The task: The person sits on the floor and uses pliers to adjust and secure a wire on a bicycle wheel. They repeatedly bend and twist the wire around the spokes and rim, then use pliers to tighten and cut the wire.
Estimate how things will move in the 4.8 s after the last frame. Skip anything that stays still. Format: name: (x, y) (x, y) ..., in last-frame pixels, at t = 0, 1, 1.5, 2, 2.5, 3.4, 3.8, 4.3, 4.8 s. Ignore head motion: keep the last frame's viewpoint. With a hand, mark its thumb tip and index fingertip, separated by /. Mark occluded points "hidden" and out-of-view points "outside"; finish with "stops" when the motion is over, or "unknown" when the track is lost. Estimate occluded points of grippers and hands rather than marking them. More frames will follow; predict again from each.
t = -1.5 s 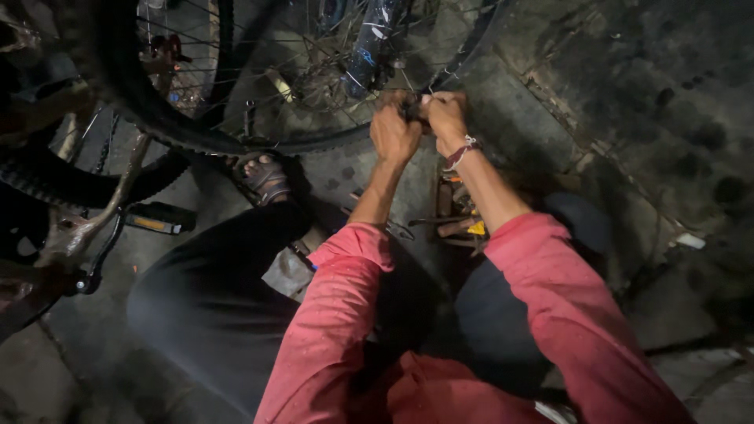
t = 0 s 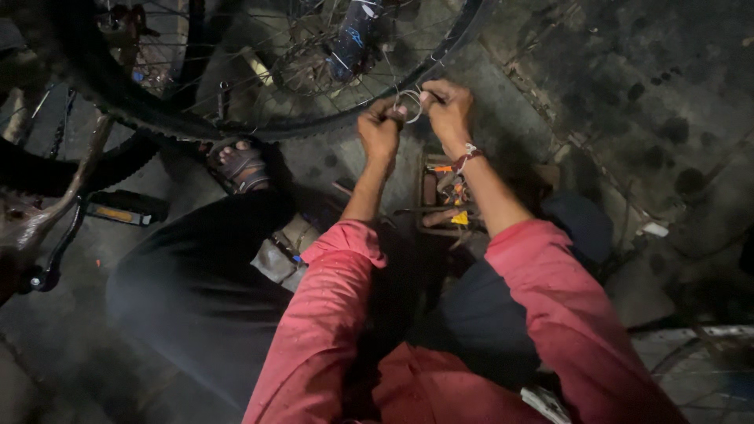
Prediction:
thin coiled metal wire: (408, 105) (416, 107) (423, 95) (405, 104) (405, 108) (414, 112) stops
left hand: (402, 108)/(403, 99) (404, 102)/(408, 100) (407, 87)/(409, 97) (389, 94)/(392, 88) (380, 94)/(387, 91) (401, 109)/(402, 110) (404, 106)/(408, 100) (411, 107)/(407, 88) (404, 109)/(410, 102)
right hand: (423, 94)/(423, 85) (435, 96)/(440, 88) (423, 102)/(425, 99) (416, 100)/(408, 107) (414, 113)/(408, 108) (423, 103)/(415, 104) (405, 109)/(407, 97) (420, 94)/(421, 93) (413, 94)/(413, 96)

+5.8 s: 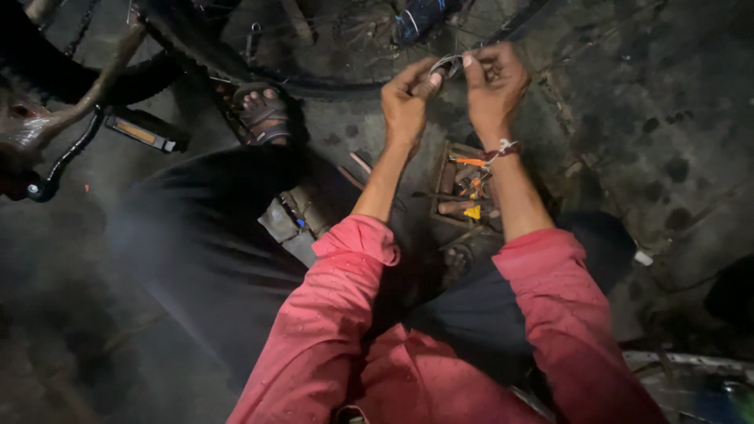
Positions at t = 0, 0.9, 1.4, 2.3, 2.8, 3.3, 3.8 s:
thin coiled metal wire: (448, 65) (452, 76) (429, 84) (433, 94) (438, 92) stops
left hand: (437, 79)/(434, 59) (438, 77)/(447, 67) (415, 87)/(423, 83) (415, 107)/(422, 104) (418, 98)/(425, 97) (416, 102)/(422, 95) (414, 88)/(414, 77)
right hand: (467, 56)/(474, 58) (457, 71)/(457, 71) (440, 97)/(428, 77) (433, 100)/(429, 94) (441, 99)/(441, 95) (443, 100)/(439, 101) (449, 86)/(444, 87)

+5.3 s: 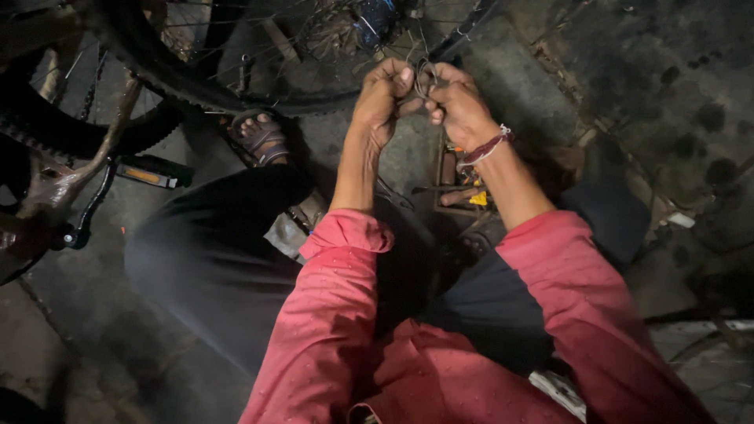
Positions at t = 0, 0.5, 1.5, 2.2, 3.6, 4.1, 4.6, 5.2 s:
thin coiled metal wire: (424, 79) (426, 75) (424, 87) (434, 87) (443, 73) (438, 76) (434, 95) (428, 96)
left hand: (406, 70)/(409, 76) (409, 68)/(414, 64) (426, 94)/(421, 85) (438, 89)/(435, 91) (438, 80)/(445, 84) (445, 75)/(445, 81) (426, 109)/(440, 88) (402, 115)/(413, 107)
right hand: (430, 93)/(426, 82) (435, 81)/(426, 75) (438, 86)/(441, 79) (443, 87)/(441, 87) (452, 89)/(452, 87) (449, 101)/(445, 94) (441, 115)/(460, 51) (433, 84)/(425, 83)

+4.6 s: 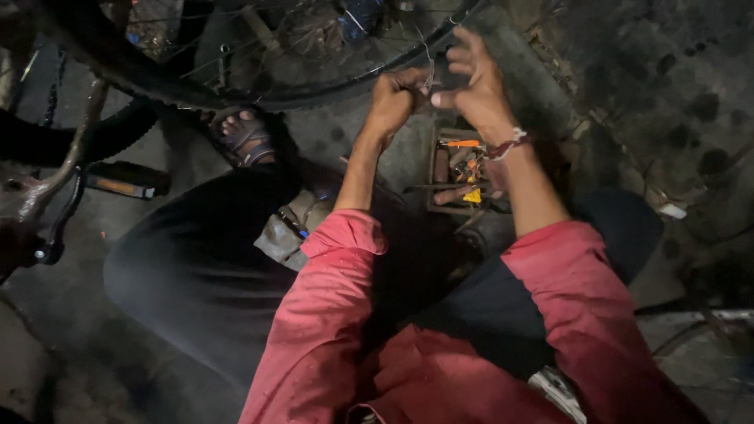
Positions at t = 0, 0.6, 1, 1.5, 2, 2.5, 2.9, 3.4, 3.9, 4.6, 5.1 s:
thin coiled metal wire: (428, 80) (419, 85) (412, 77) (418, 58) (418, 72) (424, 72) (420, 71) (418, 87) (428, 101) (397, 101) (387, 107)
left hand: (420, 95)/(433, 72) (395, 102)/(406, 93) (377, 102)/(378, 94) (404, 77)/(407, 71) (398, 77)/(389, 62) (389, 75)/(366, 61) (375, 79)/(363, 63) (362, 69)/(355, 60) (383, 106)/(388, 98) (414, 123)/(415, 119) (411, 136)/(411, 131)
right hand: (436, 101)/(453, 33) (426, 69)/(417, 67) (419, 74)/(417, 73) (416, 78)/(411, 75) (423, 90)/(419, 77) (432, 81)/(432, 76) (448, 84)/(441, 60) (449, 95)/(430, 74) (444, 89)/(438, 78) (423, 113)/(409, 81) (412, 119)/(418, 121)

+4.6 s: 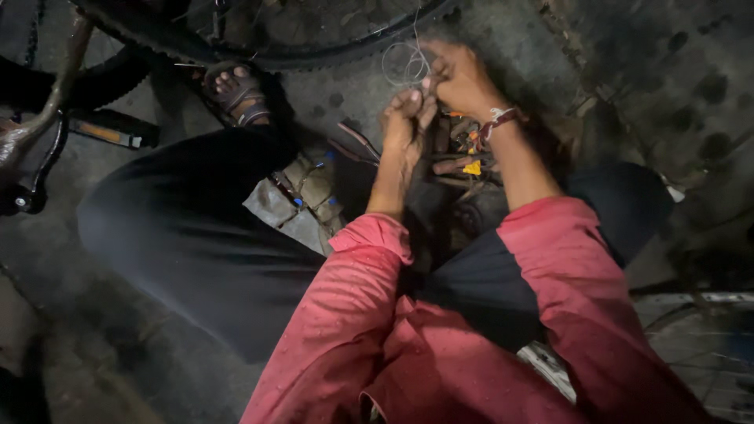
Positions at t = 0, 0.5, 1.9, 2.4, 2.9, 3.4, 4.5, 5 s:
thin coiled metal wire: (405, 64) (393, 72) (382, 83) (374, 65) (394, 79) (461, 59) hidden (424, 20)
pliers with pinkish handles: (364, 147) (364, 147) (364, 147) (364, 147) (364, 147) (364, 147) (371, 152) (389, 157)
left hand: (418, 94)/(419, 89) (413, 108)/(414, 102) (397, 98)/(406, 101) (392, 104)/(398, 112) (374, 129)/(387, 135) (531, 127)/(525, 115) (336, 110)/(338, 106) (424, 4)/outside
right hand: (429, 82)/(417, 46) (416, 89)/(423, 91) (396, 88)/(403, 83) (405, 85)/(407, 74) (404, 89)/(408, 70) (526, 31)/(530, 23) (370, 187)/(370, 185) (377, 201)/(374, 197)

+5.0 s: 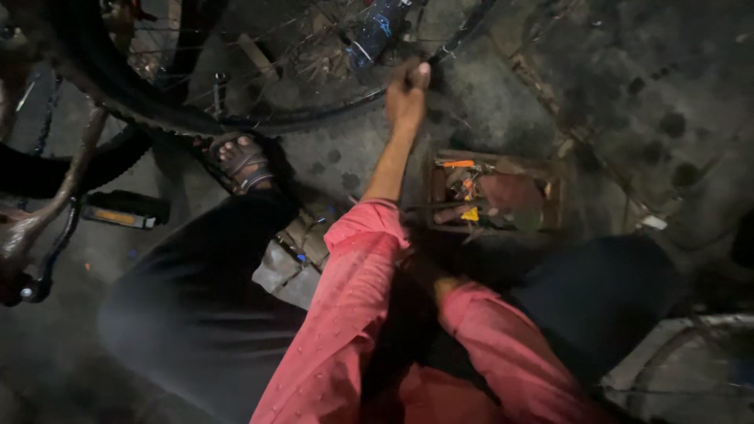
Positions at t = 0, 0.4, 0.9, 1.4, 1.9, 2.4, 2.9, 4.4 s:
thin coiled metal wire: (422, 80) (416, 136) (413, 119) (405, 91) stops
pliers with pinkish handles: (400, 205) (421, 211) (462, 221) (471, 184) (444, 134) (484, 149) (449, 125) (434, 105)
left hand: (424, 68)/(414, 60) (412, 83)/(408, 66) (408, 95)/(416, 83) (403, 96)/(408, 89) (405, 99)/(408, 93) (411, 101)/(417, 96) (404, 99)/(411, 93) (405, 104)/(413, 91)
right hand: (383, 247)/(379, 243) (387, 261)/(381, 255) (471, 190)/(467, 186) (466, 195)/(447, 178) (456, 152)/(441, 130) (484, 136)/(460, 133) (460, 152)/(450, 137) (460, 127)/(445, 97)

